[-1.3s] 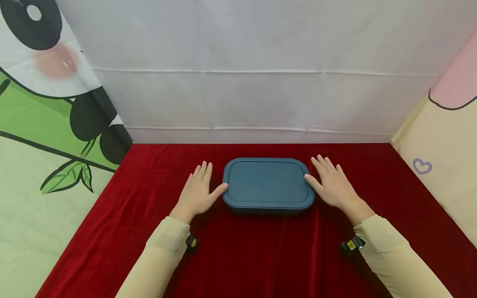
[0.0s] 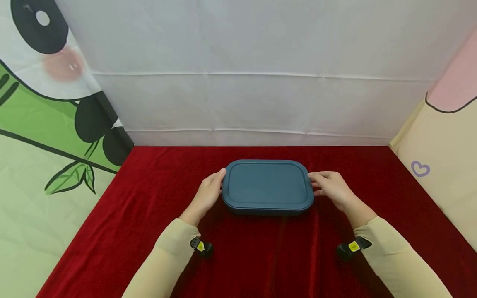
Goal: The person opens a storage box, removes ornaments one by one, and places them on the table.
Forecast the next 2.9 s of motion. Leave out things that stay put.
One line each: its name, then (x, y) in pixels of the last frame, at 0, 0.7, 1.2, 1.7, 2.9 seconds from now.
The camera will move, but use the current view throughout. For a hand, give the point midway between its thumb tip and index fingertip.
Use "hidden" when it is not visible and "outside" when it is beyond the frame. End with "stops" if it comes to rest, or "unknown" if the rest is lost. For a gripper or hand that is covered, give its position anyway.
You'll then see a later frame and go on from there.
blue storage box lid: (268, 184) (269, 180) (275, 179) (286, 179) (317, 183)
left hand: (220, 170) (221, 166) (226, 165) (236, 163) (270, 170)
right hand: (300, 174) (303, 170) (309, 169) (320, 169) (348, 173)

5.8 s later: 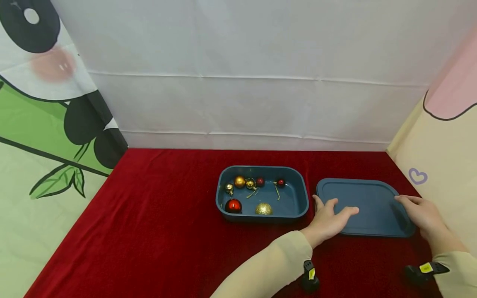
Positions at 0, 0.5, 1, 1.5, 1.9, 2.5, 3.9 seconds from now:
left hand: (339, 203) (338, 204) (334, 199) (325, 188) (309, 180) (282, 178) (267, 206)

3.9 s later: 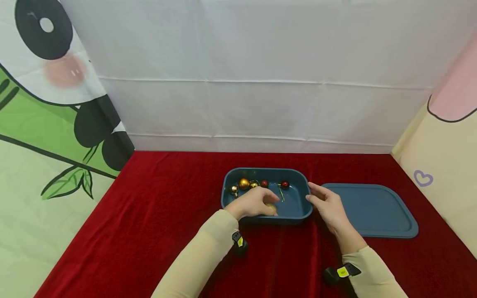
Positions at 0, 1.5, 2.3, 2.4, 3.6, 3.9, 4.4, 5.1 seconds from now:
large glittery gold ball ornament: (270, 209) (262, 196) (246, 190) (241, 190) (208, 184) (199, 186) (189, 191) (187, 195)
left hand: (271, 207) (260, 193) (242, 186) (238, 185) (203, 179) (194, 181) (184, 185) (182, 189)

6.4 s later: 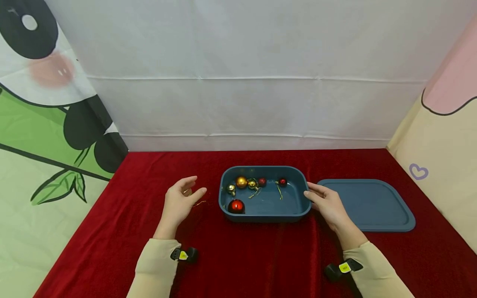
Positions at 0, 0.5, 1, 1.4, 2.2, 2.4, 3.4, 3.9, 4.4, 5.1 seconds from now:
large shiny red ball ornament: (236, 207) (236, 207) (236, 207) (236, 207) (239, 207) (239, 206) (239, 200) (230, 193) (214, 188) (198, 191)
left hand: (195, 182) (211, 185) (227, 187) (235, 192) (240, 196) (241, 197) (234, 186) (222, 180) (205, 176) (190, 181)

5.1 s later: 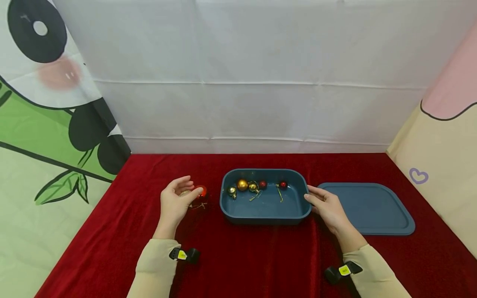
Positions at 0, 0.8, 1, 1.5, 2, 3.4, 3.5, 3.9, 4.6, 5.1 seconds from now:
small shiny pale gold ball ornament: (232, 191) (232, 191) (232, 191) (232, 191) (232, 191) (232, 191) (232, 191) hidden hidden (249, 194)
left hand: (191, 182) (196, 190) (196, 191) (197, 191) (201, 189) (232, 182) (233, 182) (236, 179) (239, 181) (245, 193)

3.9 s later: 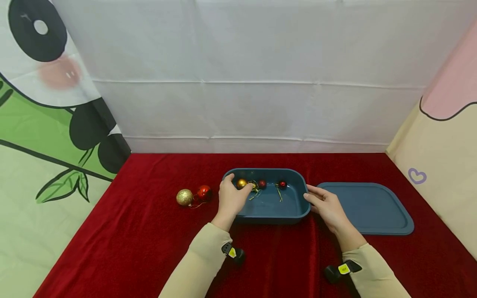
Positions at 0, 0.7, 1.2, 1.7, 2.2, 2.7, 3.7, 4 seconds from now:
small shiny pale gold ball ornament: hidden hidden (249, 194) (255, 192) (257, 186) (251, 184) (231, 183) (224, 182)
left hand: (235, 178) (239, 180) (245, 192) (250, 189) (252, 185) (246, 183) (224, 181) (217, 180)

